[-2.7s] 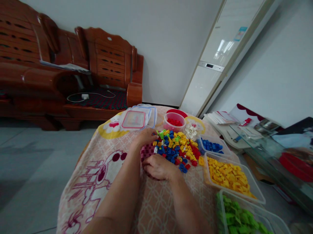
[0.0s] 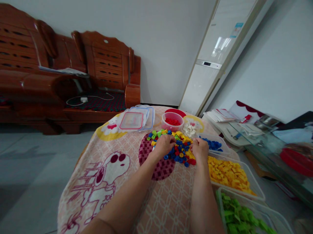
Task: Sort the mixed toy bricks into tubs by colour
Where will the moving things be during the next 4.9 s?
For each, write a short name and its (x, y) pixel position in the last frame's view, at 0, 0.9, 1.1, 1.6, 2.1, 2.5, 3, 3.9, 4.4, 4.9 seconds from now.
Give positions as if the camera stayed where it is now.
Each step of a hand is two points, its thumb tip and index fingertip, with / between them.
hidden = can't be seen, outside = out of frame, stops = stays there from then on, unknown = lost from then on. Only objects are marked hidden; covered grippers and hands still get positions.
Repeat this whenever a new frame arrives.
red toy brick: hidden (176, 137) (172, 127) hidden hidden hidden hidden hidden hidden hidden
left hand: (174, 144)/(176, 144) (177, 138)/(176, 137) (173, 128)/(172, 126) (170, 129)/(170, 123) (166, 132)/(171, 129) (184, 146)/(184, 143) (183, 147)/(186, 145) (169, 127)/(168, 126) (167, 128)/(168, 125) (167, 133)/(168, 132)
right hand: (195, 140)/(191, 141) (192, 142)/(189, 141) (191, 143)/(189, 141) (191, 142)/(189, 142) (192, 143)/(189, 142) (189, 141)/(187, 146) stops

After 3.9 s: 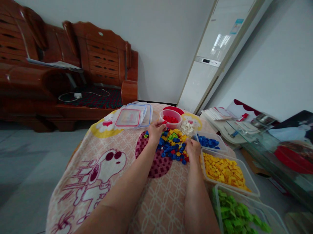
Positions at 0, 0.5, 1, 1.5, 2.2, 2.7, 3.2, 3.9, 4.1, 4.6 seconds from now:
red toy brick: hidden hidden (164, 130) (166, 122) hidden hidden hidden hidden hidden hidden
left hand: (166, 124)/(165, 123) (165, 125)/(166, 123) (164, 130)/(165, 129) (165, 123)/(165, 121) (168, 128)/(170, 128) (168, 132)/(170, 132) (167, 127)/(168, 127) (170, 125)/(171, 123) (173, 138)/(175, 140) (172, 148)/(175, 151)

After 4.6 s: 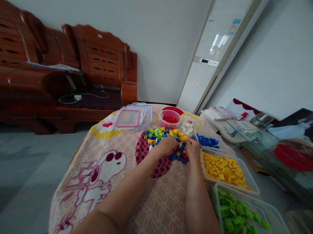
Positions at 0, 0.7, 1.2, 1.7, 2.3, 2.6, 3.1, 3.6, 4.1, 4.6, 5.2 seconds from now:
red toy brick: hidden (169, 133) (159, 128) hidden hidden hidden hidden hidden hidden hidden hidden
blue toy brick: hidden hidden hidden hidden hidden hidden hidden (195, 135) (201, 138) hidden hidden
left hand: (172, 148)/(175, 150) (169, 137)/(170, 136) (165, 129)/(168, 127) (169, 127)/(171, 117) (147, 132)/(149, 129) (147, 132)/(149, 129) (152, 134)/(154, 130) stops
right hand: (187, 138)/(184, 144) (187, 138)/(184, 144) (187, 138)/(184, 144) (186, 138)/(184, 143) (186, 139)/(184, 144) (181, 145)/(182, 145) (185, 142)/(183, 145) (193, 136)/(193, 135) (204, 139)/(204, 135) (196, 139)/(204, 135) (191, 138)/(188, 138)

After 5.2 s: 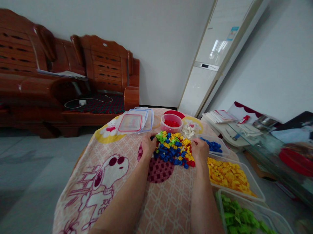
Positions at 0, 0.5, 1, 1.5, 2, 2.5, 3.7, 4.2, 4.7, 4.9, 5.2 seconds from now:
blue toy brick: hidden (180, 144) (201, 139) hidden hidden hidden hidden hidden hidden hidden hidden
blue toy brick: hidden hidden hidden hidden hidden hidden hidden (182, 151) (193, 141) (206, 142) hidden
right hand: (193, 142)/(191, 142) (179, 146)/(179, 144) (202, 142)/(202, 139) (191, 140)/(189, 139) (178, 146)/(177, 143) (181, 143)/(182, 141) (181, 158)/(183, 159) (183, 150)/(182, 152) (191, 142)/(191, 141) (202, 141)/(205, 139) (196, 141)/(194, 140)

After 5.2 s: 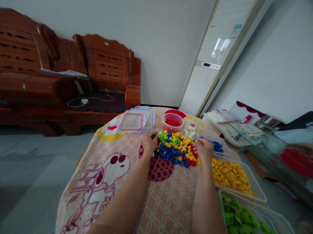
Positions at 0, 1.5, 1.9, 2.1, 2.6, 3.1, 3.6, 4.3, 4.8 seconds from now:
right hand: (197, 140)/(194, 140) (189, 144)/(189, 145) (211, 141)/(215, 139) (208, 140)/(209, 138) (188, 150)/(186, 153) (183, 152)/(186, 154) (193, 143)/(193, 144) (190, 144)/(188, 145) (180, 152)/(179, 154)

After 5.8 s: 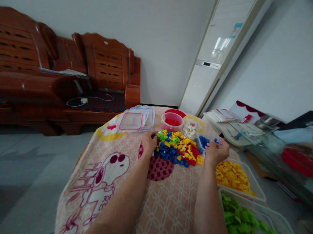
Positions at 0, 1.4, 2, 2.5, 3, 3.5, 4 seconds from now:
blue toy brick: hidden hidden (179, 151) (202, 139) hidden hidden hidden
right hand: (212, 141)/(219, 139) (179, 154)/(178, 154) (179, 153)/(180, 153) (201, 139)/(201, 139) (191, 139)/(189, 139) (173, 152)/(175, 152) (176, 152)/(176, 153)

